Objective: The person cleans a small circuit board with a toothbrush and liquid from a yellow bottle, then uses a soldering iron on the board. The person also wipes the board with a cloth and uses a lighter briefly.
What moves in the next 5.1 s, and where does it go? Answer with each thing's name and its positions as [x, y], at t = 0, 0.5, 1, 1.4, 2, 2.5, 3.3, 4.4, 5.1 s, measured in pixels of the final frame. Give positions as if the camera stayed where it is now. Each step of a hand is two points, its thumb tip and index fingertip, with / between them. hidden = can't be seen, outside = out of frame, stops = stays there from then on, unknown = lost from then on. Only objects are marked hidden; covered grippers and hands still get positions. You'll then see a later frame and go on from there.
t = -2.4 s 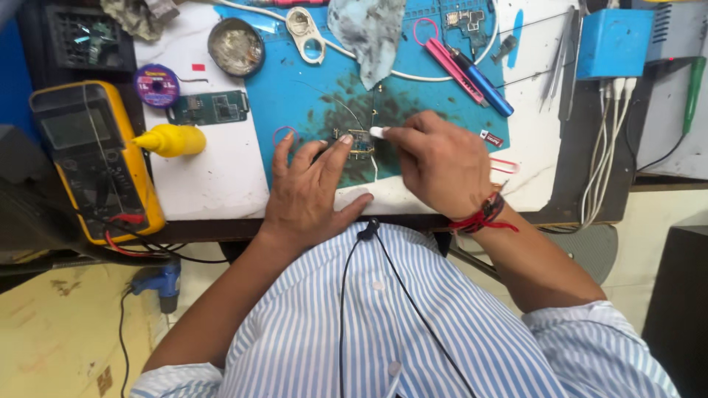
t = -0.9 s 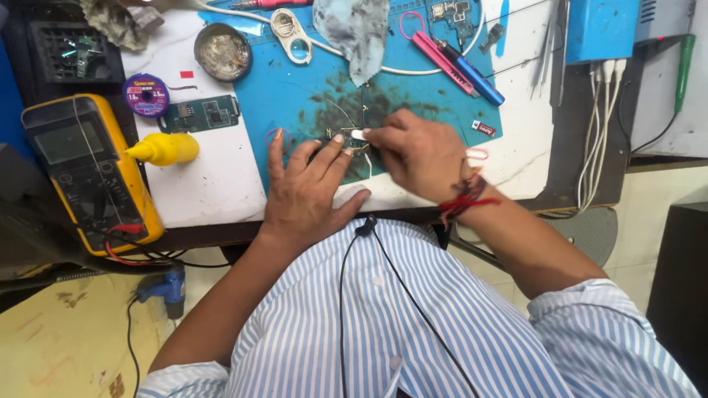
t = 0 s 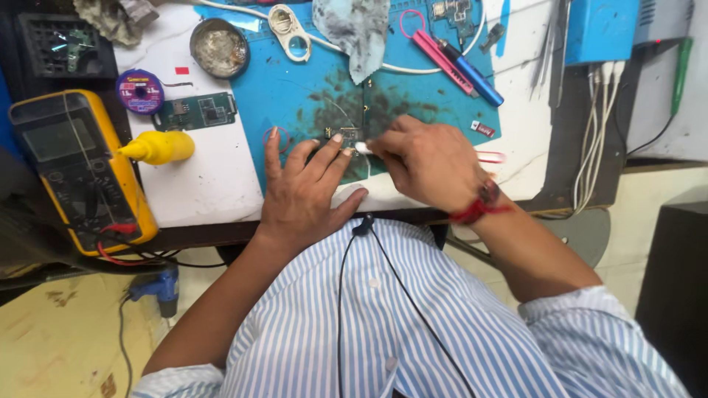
white and red toothbrush: [429, 153] [421, 161] [414, 155] [422, 151] [425, 151] [402, 153] [430, 149] hidden [382, 113]
small L-shaped circuit board: [348, 136] [350, 136] [347, 137] [346, 138] [349, 136] [346, 135] [348, 137] [331, 133] [338, 134]
left hand: [362, 190]/[346, 150] [361, 192]/[340, 145] [360, 193]/[336, 138] [358, 191]/[333, 136] [359, 193]/[336, 138] [359, 195]/[337, 138] [357, 193]/[334, 140] [345, 172]/[323, 125] [353, 200]/[353, 161]
right hand: [383, 153]/[373, 145] [383, 167]/[367, 157] [380, 167]/[365, 159] [389, 161]/[369, 150] [390, 167]/[368, 154] [373, 169]/[352, 155] [397, 167]/[377, 151] unknown

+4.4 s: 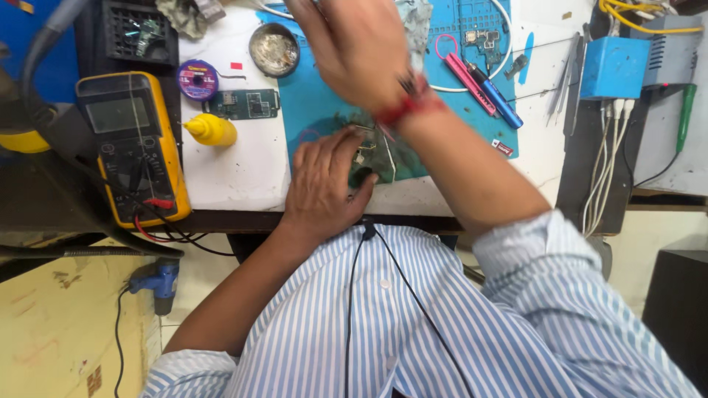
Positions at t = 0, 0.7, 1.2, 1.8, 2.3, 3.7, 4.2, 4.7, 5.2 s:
white and red toothbrush: hidden [410, 127] [397, 115] [405, 110] [442, 164] [448, 165] [447, 162] [445, 164] [432, 159]
yellow squeeze bottle: [212, 130] [212, 130] [212, 130] [212, 130] [212, 130] [212, 130] [313, 142] [317, 136] [314, 132]
left hand: [373, 179]/[360, 133] [379, 206]/[385, 168] [380, 213]/[393, 171] [366, 181]/[355, 150] [384, 172]/[371, 122] [232, 166]/[154, 157] [298, 143]/[309, 125] [306, 127]/[319, 120] [297, 129]/[313, 120]

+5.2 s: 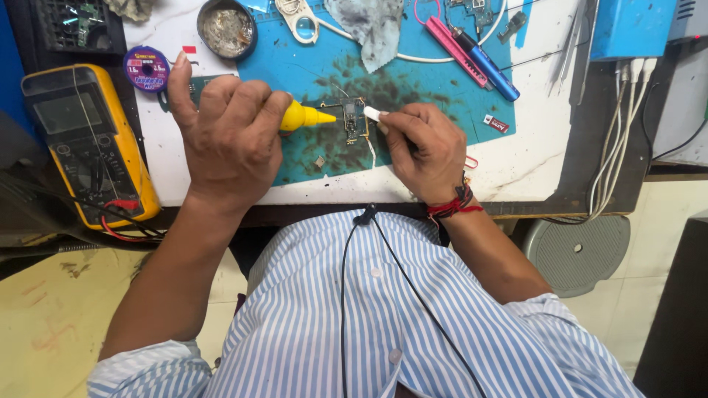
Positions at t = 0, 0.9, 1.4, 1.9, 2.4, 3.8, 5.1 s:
white and red toothbrush: [419, 137] [423, 134] [421, 133] [417, 134] [418, 131] [454, 96] [454, 96]
yellow squeeze bottle: [284, 115] [292, 127] [290, 126] [155, 141] [153, 125] stops
left hand: [263, 113]/[280, 102] [276, 122]/[292, 115] [274, 126]/[287, 113] [182, 132]/[142, 112] [206, 159]/[115, 150] [285, 232]/[252, 204] [249, 234]/[240, 237]
right hand: [384, 125]/[385, 118] [388, 119]/[391, 112] [387, 119]/[390, 111] [384, 120]/[385, 112] [389, 116]/[390, 107] [411, 220]/[415, 210] [404, 137]/[397, 125]

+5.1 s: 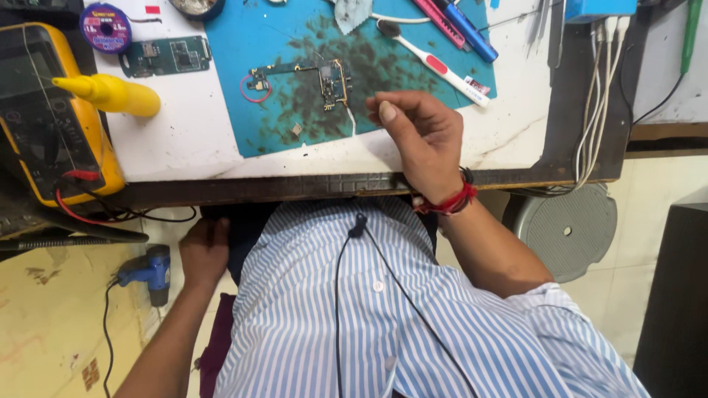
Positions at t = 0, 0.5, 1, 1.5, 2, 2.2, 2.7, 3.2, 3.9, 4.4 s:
purple lighter: hidden hidden hidden hidden hidden [274, 227] [382, 123] [367, 89] [560, 45] [547, 49]
left hand: [230, 226]/[221, 230] [224, 228]/[214, 233] [230, 230]/[224, 240] [248, 255]/[223, 253] [238, 279]/[226, 272] [256, 242]/[253, 234] [299, 123]/[267, 90] [279, 102]/[275, 85] [251, 90]/[244, 67] [257, 95]/[243, 73]
right hand: [387, 115]/[379, 103] [376, 71]/[373, 62] [372, 90]/[373, 73] [408, 56]/[413, 42] [412, 66]/[415, 52] [349, 162]/[336, 129] [393, 110]/[356, 133] [333, 82]/[375, 104] [550, 59]/[562, 43] [537, 116]/[545, 110]

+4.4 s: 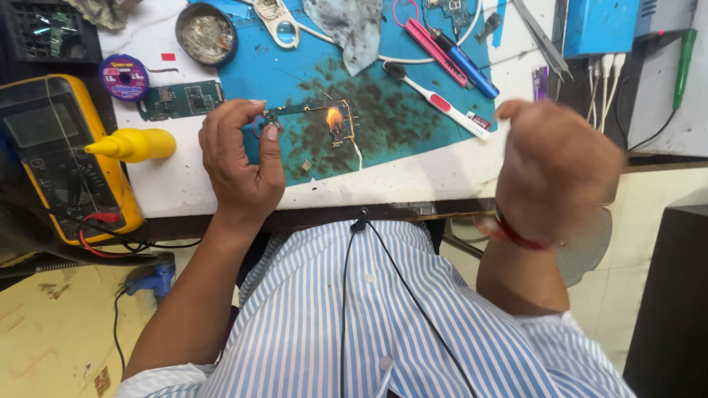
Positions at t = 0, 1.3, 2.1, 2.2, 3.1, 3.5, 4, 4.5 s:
soldering iron: hidden hidden hidden hidden [396, 131] [466, 149] [418, 176] [419, 178]
left hand: [271, 127]/[259, 108] [265, 125]/[253, 108] [216, 240]/[191, 218] [210, 234]/[183, 210] [372, 280]/[366, 230] [287, 161]/[275, 148] [291, 106]/[296, 83] [280, 134]/[283, 118]
right hand: [530, 151]/[538, 147] [489, 41]/[494, 51] [543, 78]/[544, 92] [548, 89]/[549, 102] [349, 176]/[386, 135] [459, 136]/[456, 120] [391, 166]/[397, 159] [392, 166]/[396, 157]

